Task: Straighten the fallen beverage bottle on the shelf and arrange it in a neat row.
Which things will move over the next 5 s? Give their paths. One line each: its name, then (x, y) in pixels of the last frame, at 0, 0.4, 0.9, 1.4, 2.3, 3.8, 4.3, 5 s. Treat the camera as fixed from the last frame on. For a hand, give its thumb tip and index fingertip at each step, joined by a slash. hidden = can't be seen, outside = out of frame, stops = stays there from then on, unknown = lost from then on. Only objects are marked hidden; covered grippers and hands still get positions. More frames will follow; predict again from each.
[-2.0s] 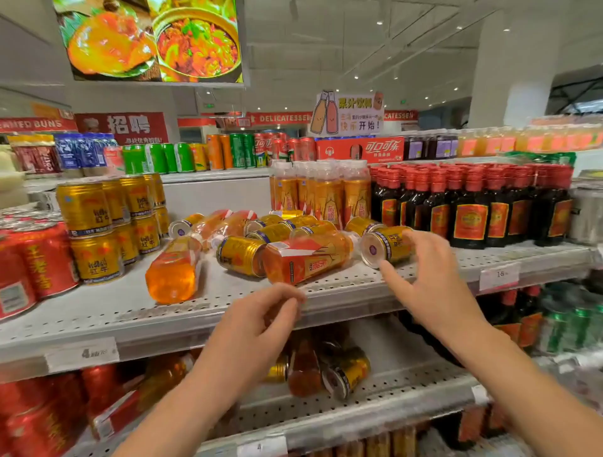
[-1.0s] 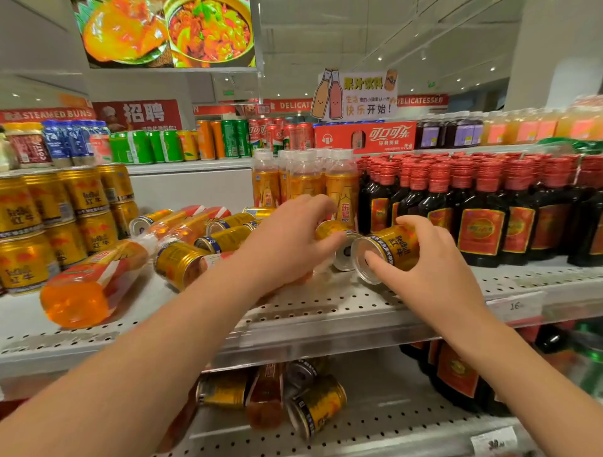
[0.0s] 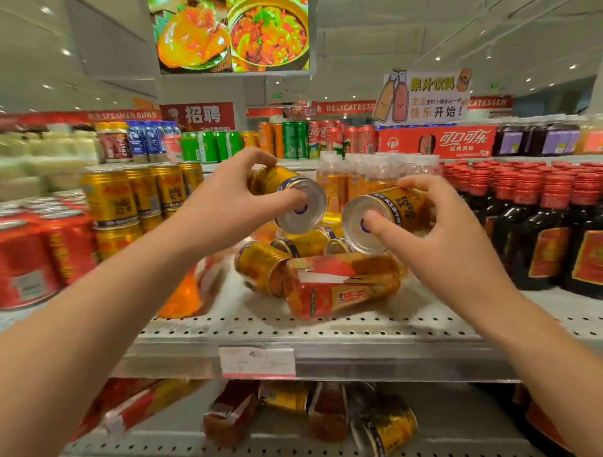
gold Red Bull can: (386, 219) (154, 220) (109, 251) (113, 259) (131, 270) stops
gold Red Bull can: (287, 197) (70, 252) (51, 295) (62, 297) (81, 292) (73, 289) stops
gold Red Bull can: (341, 247) (341, 247) (341, 247) (341, 247) (341, 247) (341, 247) (341, 247) (369, 249)
orange drink bottle: (188, 287) (188, 287) (188, 287) (188, 287) (175, 270) (494, 266) (499, 267) (566, 276)
orange drink bottle: (341, 282) (341, 282) (341, 282) (341, 282) (341, 282) (396, 274) (466, 255) (280, 243)
left hand: (310, 192)/(286, 158) (73, 251)/(72, 212) (41, 296)/(53, 262) (42, 290)/(58, 269) (76, 284)/(92, 266) (397, 299)/(380, 250) (461, 264)/(430, 251) (379, 267)/(353, 232)
right hand: (372, 216)/(397, 179) (118, 226)/(164, 185) (69, 259)/(124, 226) (69, 263)/(129, 248) (148, 280)/(191, 246) (483, 275)/(480, 238) (481, 268)/(481, 244) (422, 227)/(417, 211)

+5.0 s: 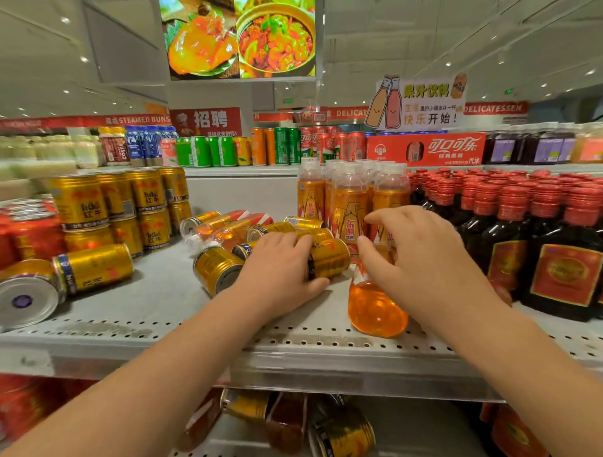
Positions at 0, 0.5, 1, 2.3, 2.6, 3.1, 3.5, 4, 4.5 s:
gold Red Bull can: (325, 258) (221, 216) (144, 228) (160, 246) (160, 247) (140, 263) (152, 242) stops
gold Red Bull can: (220, 271) (220, 271) (220, 271) (169, 272) (163, 271) (164, 269) (153, 273) (134, 274) (137, 271)
left hand: (333, 276)/(313, 240) (246, 233)/(230, 195) (171, 236)/(157, 222) (175, 238)/(151, 257) (166, 234)/(156, 232) (168, 245)/(183, 241) (153, 248)/(156, 233) (192, 211)/(190, 210) (204, 226)/(199, 208)
right hand: (362, 237)/(365, 221) (255, 221)/(265, 203) (163, 233)/(178, 218) (147, 287)/(162, 246) (143, 287)/(156, 250) (140, 279)/(156, 246) (133, 288)/(137, 250) (118, 270)/(133, 250) (126, 270)/(135, 245)

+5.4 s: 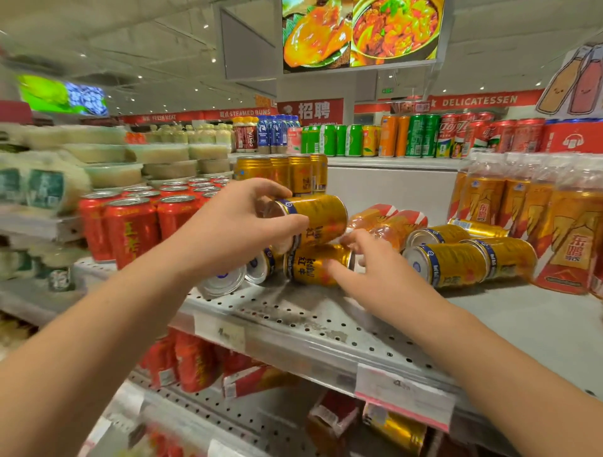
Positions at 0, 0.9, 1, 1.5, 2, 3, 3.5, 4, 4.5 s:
gold Red Bull can: (318, 265) (323, 245) (329, 243) stops
gold Red Bull can: (308, 221) (312, 277) (311, 277) (305, 268) stops
orange drink bottle: (367, 220) (367, 220) (367, 220) (367, 220) (367, 220) (363, 213) (360, 197) (365, 201) (383, 181)
orange drink bottle: (398, 229) (398, 229) (398, 229) (398, 229) (398, 229) (403, 215) (395, 217) (406, 217) (428, 199)
left hand: (312, 217)/(301, 190) (299, 283)/(308, 238) (298, 283)/(307, 237) (359, 213)/(356, 206) (374, 211)/(358, 201) (378, 204)/(360, 196) (369, 182)/(348, 181) (374, 186)/(354, 184) (393, 160)/(366, 162)
right hand: (323, 257)/(334, 237) (346, 243)/(351, 228) (360, 241)/(361, 227) (432, 258)/(441, 233) (392, 228)/(400, 210) (371, 235)/(377, 224) (397, 184)/(397, 190) (401, 217)/(412, 192) (431, 195)/(451, 163)

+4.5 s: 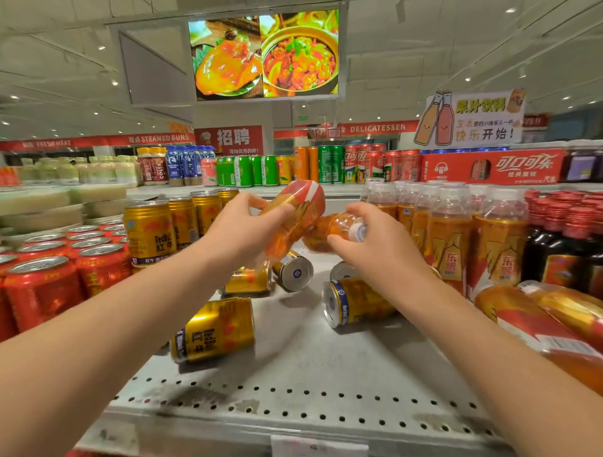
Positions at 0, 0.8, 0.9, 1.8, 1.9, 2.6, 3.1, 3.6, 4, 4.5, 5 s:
gold Red Bull can: hidden (254, 254) (254, 254) (254, 254) (254, 254) (254, 254) (266, 249) (255, 256) (229, 277) (222, 279) (214, 273)
gold Red Bull can: (358, 302) (358, 302) (358, 302) (358, 302) (358, 302) (358, 302) (358, 302) (338, 294) (316, 287) (261, 283) (232, 283)
orange drink bottle: (290, 219) (346, 314) (355, 328) (395, 354) (395, 355) (408, 347) stops
orange drink bottle: (334, 231) (493, 325) (491, 344) (463, 347) (470, 351) (435, 310) stops
left hand: (293, 202)/(270, 203) (357, 306)/(330, 294) (372, 321)/(341, 303) (439, 352)/(391, 332) (410, 328)/(384, 328) (263, 256)/(265, 224) (266, 259)/(267, 239) (261, 265)/(272, 235) (229, 289)/(240, 254) (228, 290)/(226, 269) (231, 258)/(241, 255)
right hand: (332, 232)/(346, 200) (476, 369)/(517, 286) (477, 395)/(519, 309) (446, 396)/(451, 326) (457, 365)/(454, 325) (318, 264)/(314, 236) (301, 274)/(309, 267) (324, 313)/(315, 277) (297, 301)/(287, 264) (249, 301)/(236, 265) (234, 266)/(235, 259)

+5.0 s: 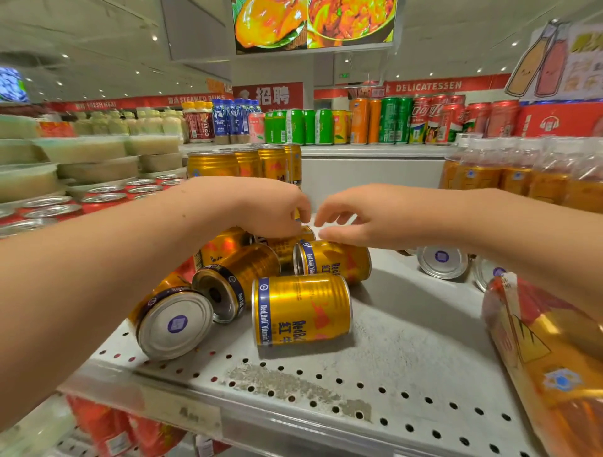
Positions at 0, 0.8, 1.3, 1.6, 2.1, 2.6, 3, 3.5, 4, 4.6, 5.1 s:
gold Red Bull can: (402, 225) (402, 225) (402, 225) (408, 230) (344, 209) (316, 226) (314, 229) (319, 230) (317, 230) (310, 225) (311, 227)
gold Red Bull can: (443, 259) (443, 259) (443, 259) (443, 252) (427, 254) (397, 260) (373, 282) (379, 282) (368, 270) (354, 255) (364, 253)
left hand: (303, 222)/(311, 219) (329, 271)/(334, 249) (385, 211)/(380, 195) (393, 238)/(421, 206) (346, 225)/(355, 199) (320, 242)/(330, 215) (343, 224)/(330, 216) (346, 225)/(334, 214) (348, 227)/(333, 215) (350, 211)/(338, 214) (358, 213)/(343, 217)
right hand: (316, 232)/(311, 224) (336, 233)/(327, 226) (423, 247)/(411, 210) (428, 263)/(414, 226) (418, 258)/(407, 220) (389, 268)/(372, 227) (368, 294)/(341, 238) (370, 290)/(355, 228) (363, 280)/(356, 228) (356, 271)/(347, 220) (446, 231)/(443, 203)

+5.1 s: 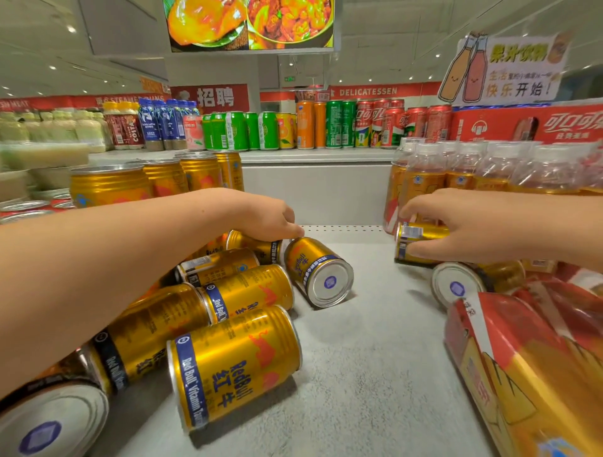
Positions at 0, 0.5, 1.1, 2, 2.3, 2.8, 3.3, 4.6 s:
gold Red Bull can: (318, 270) (325, 269) (293, 269) (291, 260) (285, 259) (298, 278) stops
gold Red Bull can: (476, 282) (476, 282) (476, 282) (476, 282) (476, 282) (476, 282) (511, 275) (488, 368)
gold Red Bull can: (424, 243) (424, 243) (424, 243) (424, 243) (424, 243) (424, 243) (454, 240) (377, 293)
left hand: (307, 228)/(292, 231) (299, 235)/(291, 230) (275, 225)/(269, 222) (269, 215)/(276, 220) (287, 221)/(287, 225) (334, 213)/(331, 206) (422, 256)/(422, 217) (343, 289)/(327, 251)
right hand: (401, 247)/(394, 213) (321, 270)/(320, 234) (299, 256)/(297, 231) (290, 266)/(302, 242) (295, 277)/(295, 239) (424, 219)/(423, 217) (432, 280)/(439, 254) (357, 301)/(362, 248)

